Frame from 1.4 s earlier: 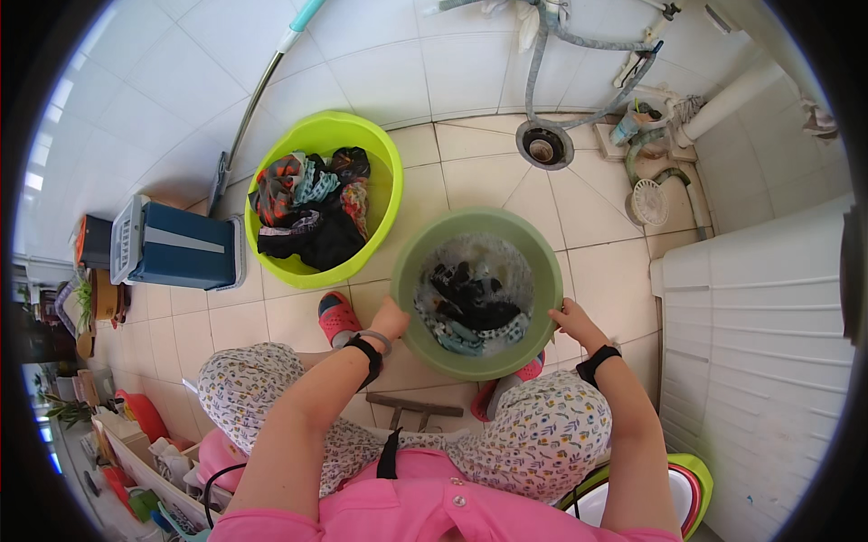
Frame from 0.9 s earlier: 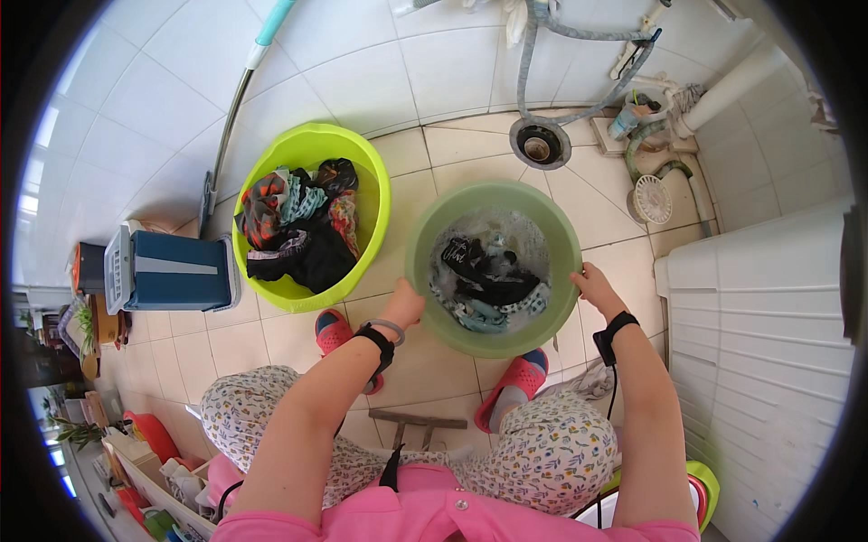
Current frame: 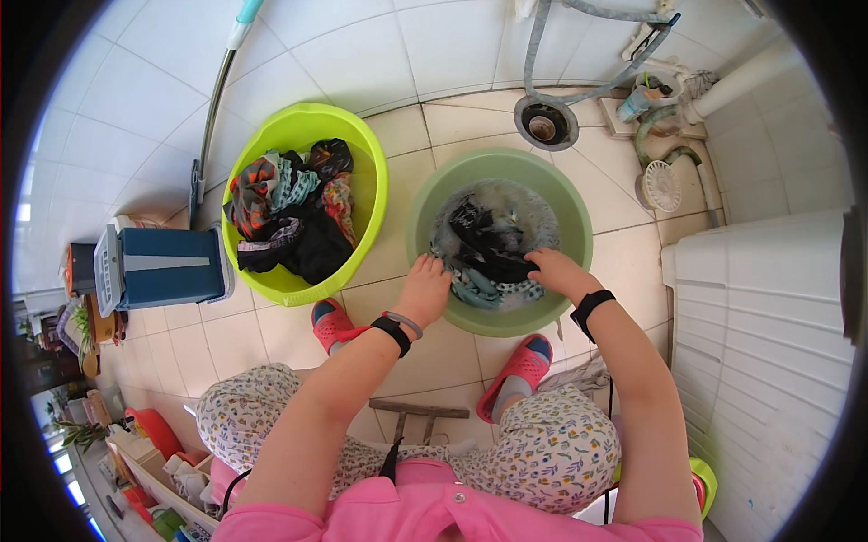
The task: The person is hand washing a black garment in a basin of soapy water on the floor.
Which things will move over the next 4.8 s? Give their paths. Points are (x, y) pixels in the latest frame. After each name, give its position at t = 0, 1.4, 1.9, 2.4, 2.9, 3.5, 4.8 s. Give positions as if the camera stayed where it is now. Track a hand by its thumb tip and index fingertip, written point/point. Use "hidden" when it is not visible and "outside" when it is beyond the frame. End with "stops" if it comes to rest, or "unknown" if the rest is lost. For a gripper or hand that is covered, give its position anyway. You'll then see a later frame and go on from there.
black garment with white lettering: (488, 244) (476, 262) (478, 244) (466, 243) (458, 261) (473, 243) (480, 242)
left hand: (442, 284)/(447, 271) (468, 280)/(468, 262) (473, 259)/(468, 240) (433, 257)/(420, 247) (471, 265)/(471, 267) (368, 235)/(375, 234) (481, 254)/(473, 249)
right hand: (532, 276)/(528, 259) (490, 263)/(488, 243) (488, 258)/(486, 234) (512, 253)/(511, 228) (487, 281)/(478, 258) (571, 231)/(563, 227) (498, 230)/(491, 240)

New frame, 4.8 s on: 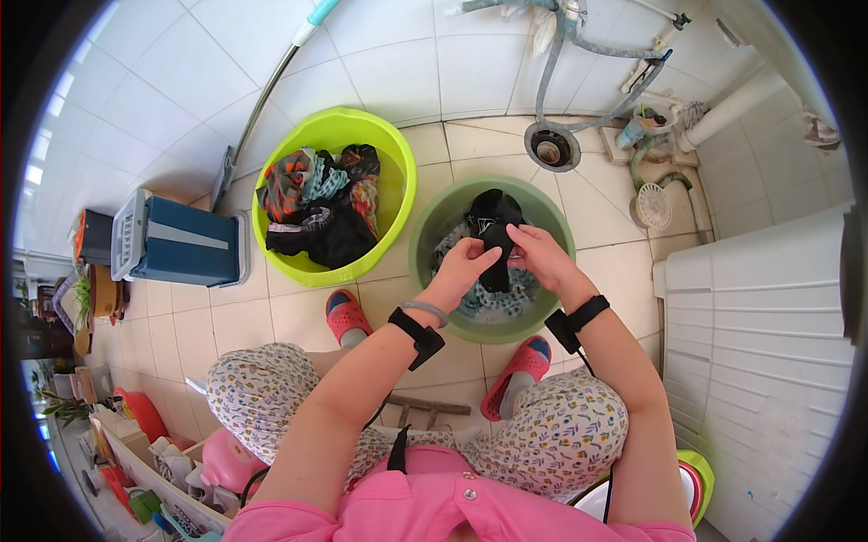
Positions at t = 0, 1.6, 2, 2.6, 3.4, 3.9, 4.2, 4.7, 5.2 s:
black garment with white lettering: (495, 233) (508, 231) (526, 214) (519, 245) (494, 239) (527, 233) (563, 192) (561, 232) (487, 255)
left hand: (494, 248)/(486, 246) (449, 246)/(446, 247) (411, 258)/(406, 259) (430, 259)/(425, 259) (514, 155)/(516, 162) (485, 221)/(472, 186) (481, 268)/(458, 250) (446, 233)/(449, 233) (488, 209)/(496, 203)
right hand: (509, 227)/(503, 237) (562, 205)/(555, 205) (625, 125)/(617, 109) (596, 163)/(587, 151) (526, 238)/(522, 230) (598, 144)/(580, 133) (670, 109)/(640, 87) (686, 156)/(661, 140) (547, 236)/(543, 209)

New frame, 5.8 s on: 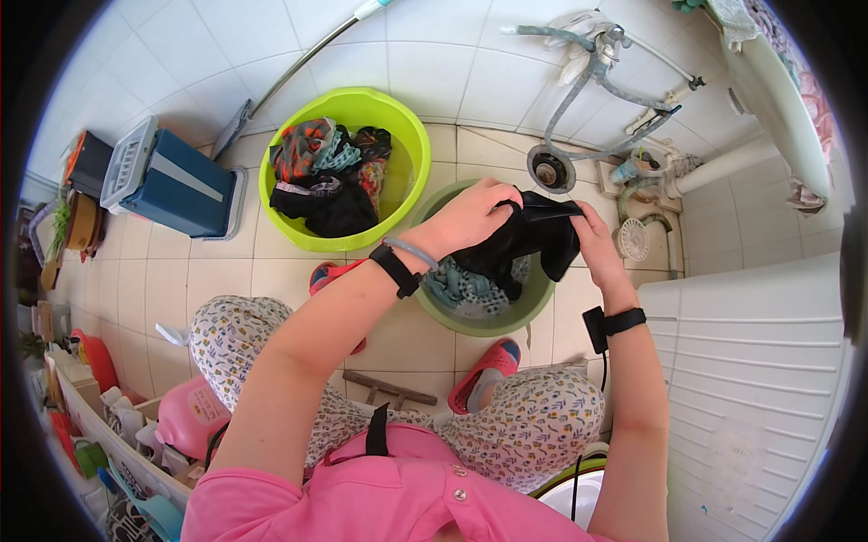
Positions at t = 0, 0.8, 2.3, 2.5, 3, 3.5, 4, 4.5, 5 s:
black garment with white lettering: (521, 236) (518, 248) (501, 236) (491, 236) (477, 245) (461, 249) (477, 239) (458, 234) (477, 245)
left hand: (508, 213)/(516, 209) (522, 227)/(527, 203) (468, 251)/(464, 229) (464, 240)/(465, 218) (466, 256)/(479, 232) (475, 287)/(482, 284) (473, 217)/(486, 235) (471, 221)/(481, 229) (475, 224)/(482, 230)
right hand: (575, 215)/(567, 208) (526, 237)/(540, 212) (533, 245)/(541, 233) (527, 258)/(532, 249) (497, 261)/(499, 241) (501, 253)/(506, 247) (485, 237)/(488, 230) (477, 226)/(480, 231) (498, 225)/(501, 232)

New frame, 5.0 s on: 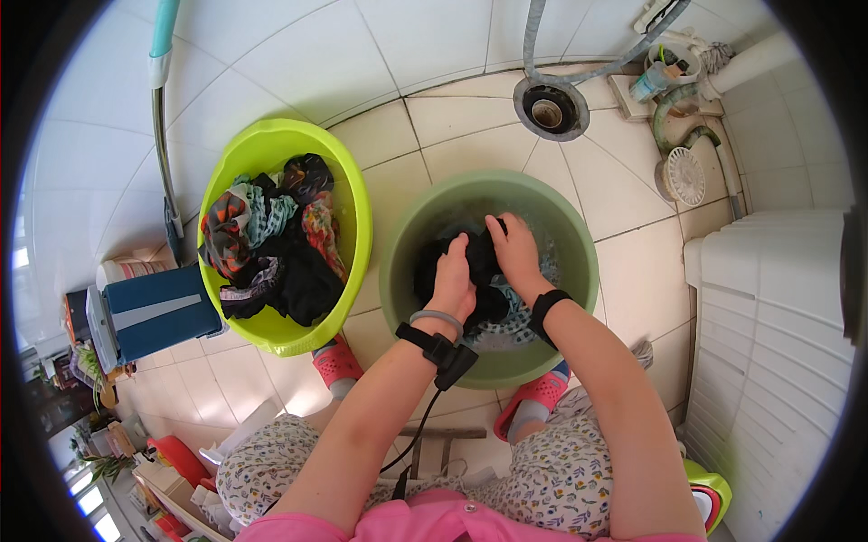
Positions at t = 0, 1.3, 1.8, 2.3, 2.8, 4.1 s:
black garment with white lettering: (472, 257) (441, 257) (464, 260) (474, 232) (477, 234) (466, 261)
left hand: (460, 234)/(473, 234) (451, 229)/(471, 233) (473, 235)/(486, 236) (451, 217)/(455, 217) (460, 227)/(466, 230) (453, 240)/(465, 235)
right hand: (492, 221)/(500, 225) (452, 249)/(462, 250) (492, 220)/(494, 229) (509, 225)/(508, 218) (499, 249)/(511, 215) (485, 235)/(493, 237)

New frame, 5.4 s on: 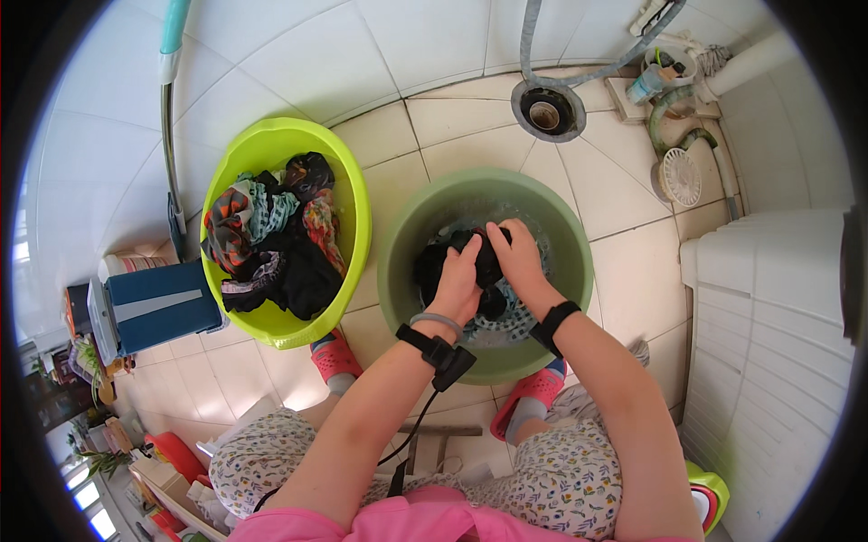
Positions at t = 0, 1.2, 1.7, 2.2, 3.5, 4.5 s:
black garment with white lettering: (475, 260) (479, 234) (460, 250) (453, 254) (471, 265) (469, 250)
left hand: (472, 235)/(478, 236) (460, 215)/(469, 223) (454, 226)/(473, 230) (465, 243)/(473, 246) (469, 249)/(477, 252) (456, 230)/(478, 235)
right hand: (492, 230)/(498, 231) (498, 243)/(505, 215) (473, 266)/(478, 253) (465, 265)/(478, 265) (477, 270)/(484, 267) (472, 280)/(473, 246)

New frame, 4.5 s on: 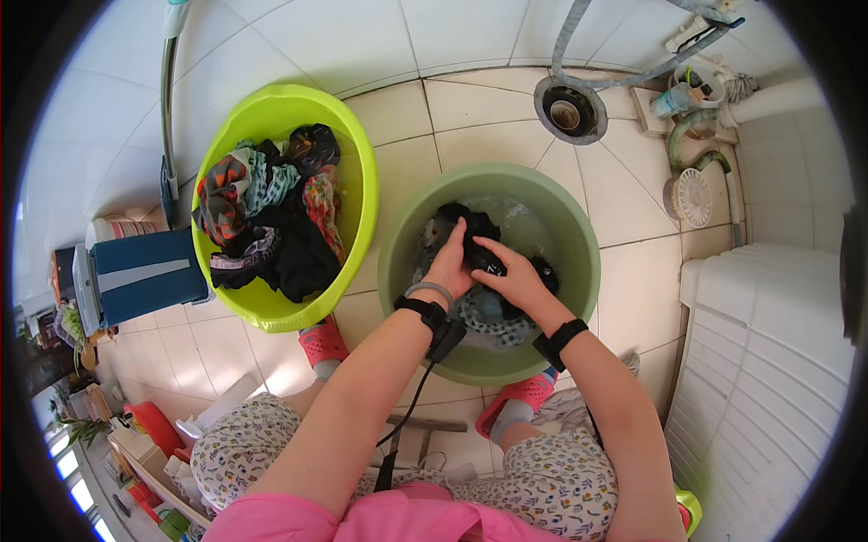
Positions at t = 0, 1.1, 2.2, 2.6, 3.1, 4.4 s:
black garment with white lettering: (476, 244) (480, 270) (501, 261) (503, 259) (498, 240) (483, 234)
left hand: (465, 222)/(485, 229) (470, 240)/(476, 238) (479, 233)/(484, 230) (486, 244)/(495, 242) (467, 210)/(476, 211) (443, 221)/(448, 220)
right hand: (477, 276)/(481, 241) (482, 240)/(487, 240) (501, 238)/(509, 228) (503, 224)/(512, 221) (526, 225)/(534, 220) (512, 226)/(516, 219)

